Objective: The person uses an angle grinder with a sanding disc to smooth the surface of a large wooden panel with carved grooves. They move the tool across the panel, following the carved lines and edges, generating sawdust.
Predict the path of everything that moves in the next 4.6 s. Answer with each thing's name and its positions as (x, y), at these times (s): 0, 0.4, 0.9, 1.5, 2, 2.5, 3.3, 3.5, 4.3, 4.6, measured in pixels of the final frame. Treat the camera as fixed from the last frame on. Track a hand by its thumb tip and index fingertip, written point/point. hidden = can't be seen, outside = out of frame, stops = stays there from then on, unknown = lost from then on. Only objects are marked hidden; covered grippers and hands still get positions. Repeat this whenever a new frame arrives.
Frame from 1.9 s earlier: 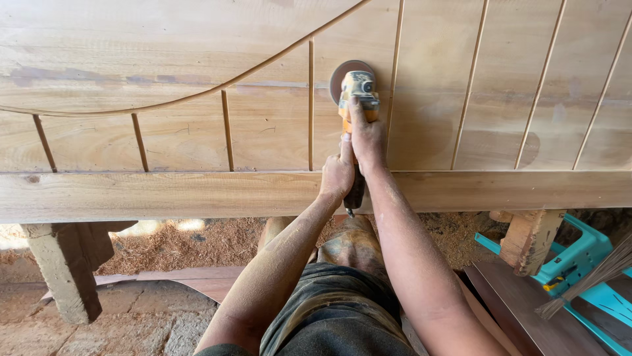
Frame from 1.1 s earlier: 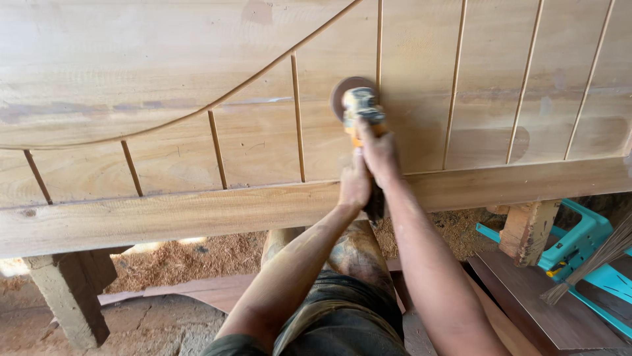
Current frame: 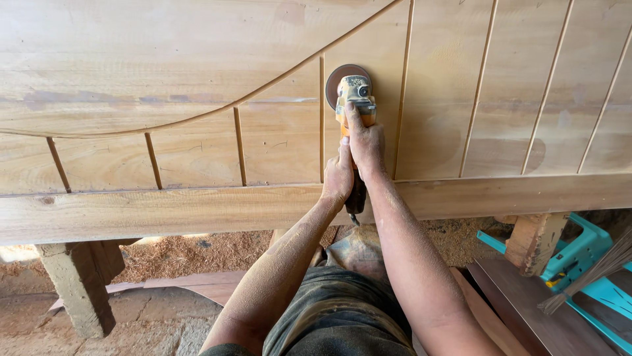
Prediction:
orange corded angle grinder with sanding disc: (354, 123) (334, 130) (443, 138) (468, 130) (425, 128) (411, 129) (542, 130) (537, 128) (492, 123) (490, 131)
left hand: (343, 138)/(358, 164) (323, 151)/(347, 164) (434, 159)/(436, 176) (463, 144)/(454, 170) (416, 139)/(417, 167) (399, 147)/(417, 166) (533, 140)/(526, 168) (526, 140)/(520, 170) (479, 137)/(483, 166) (482, 147)/(490, 160)
right hand: (349, 105)/(345, 126) (322, 121)/(333, 141) (450, 123)/(437, 139) (482, 118)/(463, 136) (432, 109)/(418, 127) (411, 116)/(406, 134) (553, 114)/(534, 134) (552, 111)/(532, 130) (505, 106)/(486, 122) (495, 121)/(483, 132)

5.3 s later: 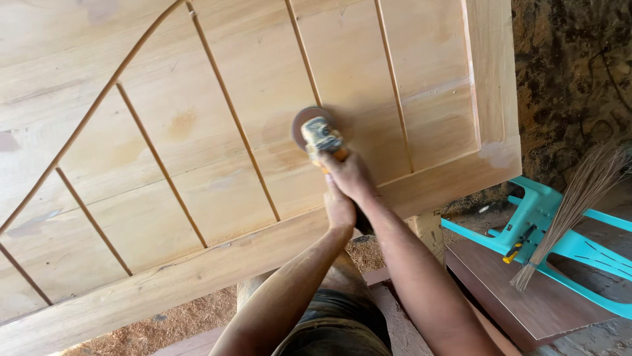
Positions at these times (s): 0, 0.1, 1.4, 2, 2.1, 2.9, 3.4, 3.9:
orange corded angle grinder with sanding disc: (330, 156) (366, 151) (383, 135) (338, 155) (355, 159) (358, 148) (364, 143) (403, 115)
left hand: (328, 176)/(355, 187) (359, 170)/(383, 184) (377, 148)/(387, 175) (335, 171)/(359, 183) (354, 173)/(375, 188) (357, 166)/(380, 178) (357, 159)/(377, 176) (396, 130)/(402, 151)
right hand: (321, 155)/(325, 162) (360, 146)/(359, 156) (382, 119)/(378, 138) (329, 147)/(333, 157) (348, 152)/(351, 159) (350, 143)/(354, 155) (355, 132)/(358, 146) (406, 94)/(396, 119)

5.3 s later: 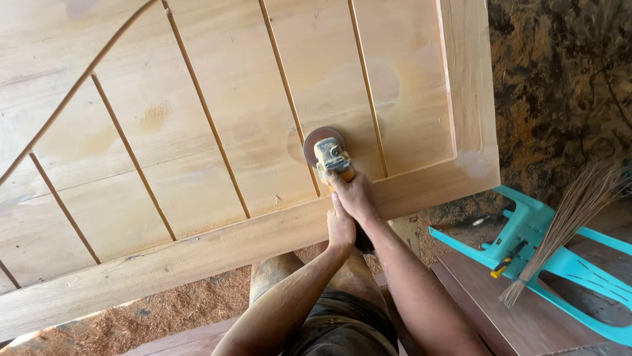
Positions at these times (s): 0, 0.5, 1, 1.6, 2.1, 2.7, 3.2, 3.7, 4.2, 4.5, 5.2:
orange corded angle grinder with sanding disc: (338, 177) (340, 197) (380, 190) (314, 197) (398, 183) (438, 146) (433, 116) (403, 118) (418, 121) (415, 125) (422, 120)
left hand: (337, 196)/(359, 211) (339, 216)/(358, 228) (374, 204)/(384, 221) (310, 216)/(332, 214) (393, 199)/(401, 220) (433, 160)/(434, 182) (427, 129)/(427, 151) (394, 133)/(408, 161) (410, 134)/(414, 163) (407, 137)/(413, 163) (416, 134)/(417, 158)
right hand: (330, 176)/(336, 183) (333, 198)/(340, 202) (377, 181)/(372, 191) (299, 197)/(314, 196) (395, 177)/(393, 186) (442, 133)/(433, 151) (435, 99)/(431, 121) (400, 103)/(395, 124) (419, 104)/(410, 125) (416, 108)/(409, 126) (424, 105)/(418, 124)

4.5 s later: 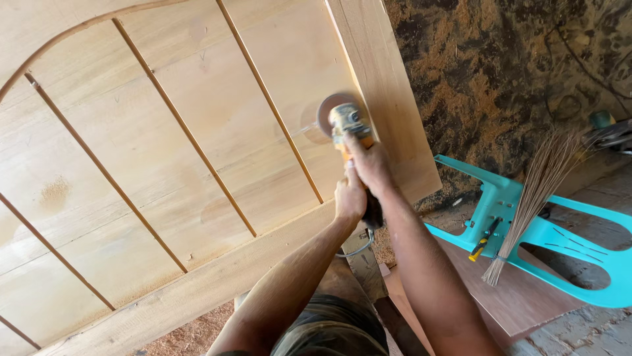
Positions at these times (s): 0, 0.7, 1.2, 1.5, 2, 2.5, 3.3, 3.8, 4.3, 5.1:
orange corded angle grinder with sanding disc: (354, 147) (360, 141) (325, 152) (331, 148) (359, 95) outside (302, 17) outside outside outside
left hand: (349, 161)/(365, 183) (357, 157)/(368, 178) (319, 168)/(342, 192) (326, 166)/(351, 188) (356, 109)/(366, 132) (309, 4)/(329, 46) (303, 33)/(319, 69) outside outside outside/(300, 7)
right hand: (346, 134)/(346, 150) (354, 129)/(354, 147) (315, 141)/(317, 157) (318, 141)/(325, 153) (356, 75)/(354, 102) outside outside/(297, 26) outside outside outside

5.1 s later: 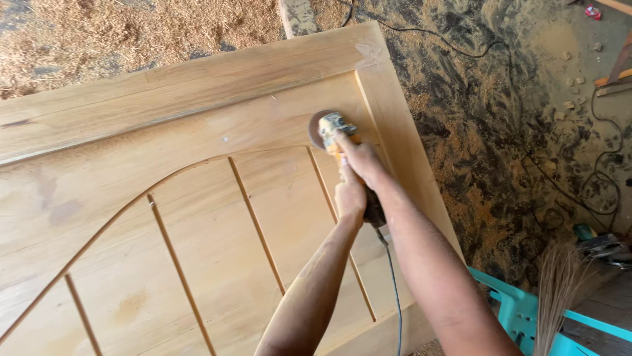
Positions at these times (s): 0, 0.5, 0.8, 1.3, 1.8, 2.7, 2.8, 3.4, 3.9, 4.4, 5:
orange corded angle grinder with sanding disc: (344, 152) (350, 140) (303, 150) (225, 176) (315, 143) (328, 157) (321, 161) (301, 176) (358, 179) (256, 204) (257, 217)
left hand: (344, 160)/(359, 184) (349, 146)/(359, 172) (299, 159)/(322, 184) (220, 189)/(262, 191) (311, 145)/(328, 170) (323, 163)/(331, 188) (317, 168)/(326, 193) (302, 186)/(328, 204) (353, 188)/(359, 207) (250, 215)/(285, 226) (250, 229)/(286, 237)
right hand: (337, 132)/(338, 152) (344, 118)/(343, 141) (292, 131)/(296, 150) (205, 166)/(229, 180) (306, 117)/(312, 139) (325, 134)/(323, 159) (319, 139)/(317, 160) (292, 162)/(302, 179) (353, 159)/(348, 181) (241, 188)/(253, 202) (243, 228)/(250, 217)

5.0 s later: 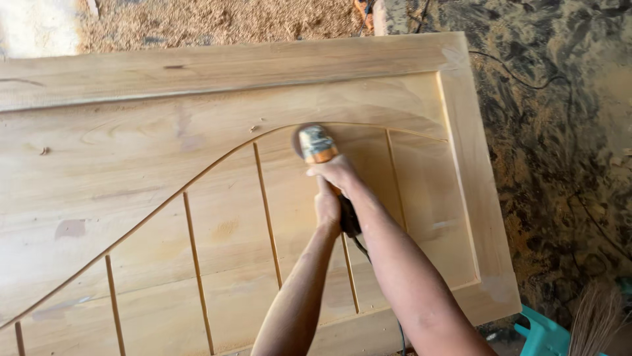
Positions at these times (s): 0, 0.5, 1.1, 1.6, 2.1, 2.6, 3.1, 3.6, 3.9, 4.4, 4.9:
orange corded angle grinder with sanding disc: (324, 165) (419, 218) (395, 259) (460, 268) (302, 292) (353, 242) (443, 176) (386, 197) (427, 178) (390, 173) (446, 180)
left hand: (318, 173)/(345, 190) (430, 235)/(425, 238) (409, 273)/(405, 280) (475, 292)/(460, 291) (331, 307)/(329, 319) (342, 252)/(359, 274) (430, 189)/(438, 203) (378, 220)/(390, 217) (417, 191)/(432, 196) (379, 185)/(394, 187) (435, 187)/(446, 202)
right hand: (310, 172)/(316, 166) (430, 228)/(429, 216) outside (416, 318)/(417, 314) (426, 248)/(430, 238) (351, 252)/(344, 247) (431, 190)/(433, 183) (391, 209)/(393, 199) (421, 187)/(421, 182) (384, 180)/(385, 179) (435, 185)/(436, 183)

